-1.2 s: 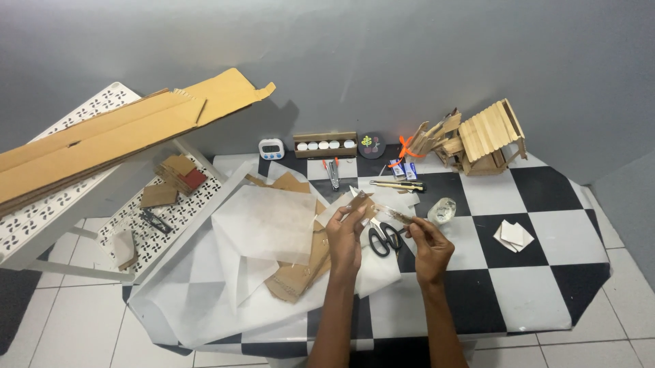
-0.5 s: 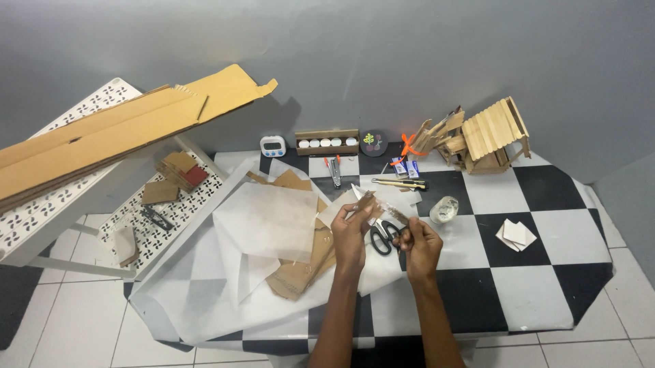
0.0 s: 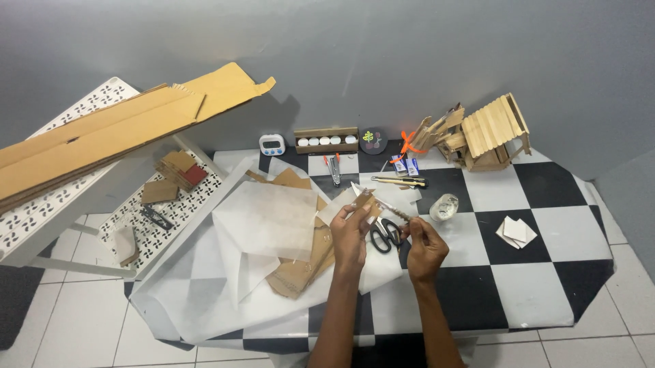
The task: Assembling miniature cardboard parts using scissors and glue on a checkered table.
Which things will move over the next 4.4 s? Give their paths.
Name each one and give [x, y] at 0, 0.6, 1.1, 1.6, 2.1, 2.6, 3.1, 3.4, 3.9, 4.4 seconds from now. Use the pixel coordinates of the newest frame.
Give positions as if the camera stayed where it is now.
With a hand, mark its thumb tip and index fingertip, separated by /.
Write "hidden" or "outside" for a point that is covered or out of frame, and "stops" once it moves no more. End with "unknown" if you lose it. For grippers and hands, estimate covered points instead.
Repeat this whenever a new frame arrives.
right hand: [414, 220]/[409, 217] [410, 223]/[410, 216] [406, 225]/[408, 217] [406, 224]/[409, 217] [407, 224]/[410, 217] [410, 223]/[412, 215] [397, 228]/[404, 216] [393, 228]/[396, 216] [407, 223]/[410, 212] [408, 216]/[397, 211]

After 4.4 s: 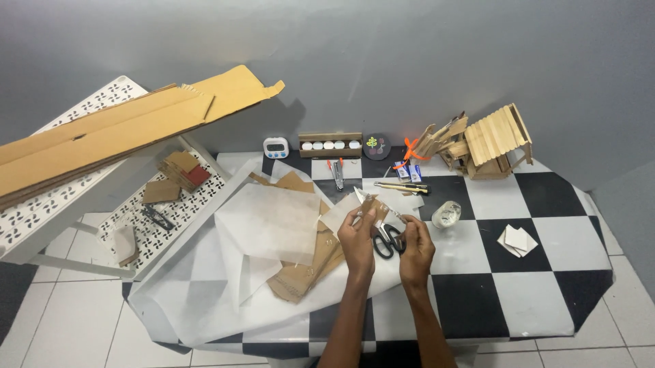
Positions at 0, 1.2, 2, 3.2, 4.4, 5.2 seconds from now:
small brown cardboard piece: [375, 209] [370, 208] [369, 211] [379, 217] [389, 218] [387, 220]
wooden glue stick: [398, 217] [394, 216] [462, 208] stops
small translucent paper square: hidden hidden [418, 242] [391, 223] stops
left hand: [373, 210]/[369, 206] [370, 208]/[368, 205] [374, 209]/[373, 208] [381, 222]/[378, 215] [385, 220]/[379, 216] [385, 215]/[382, 215]
right hand: [413, 222]/[402, 216] [403, 225]/[400, 216] [470, 208]/[468, 205] [393, 225]/[401, 225] [390, 224]/[404, 220] [389, 220]/[396, 214]

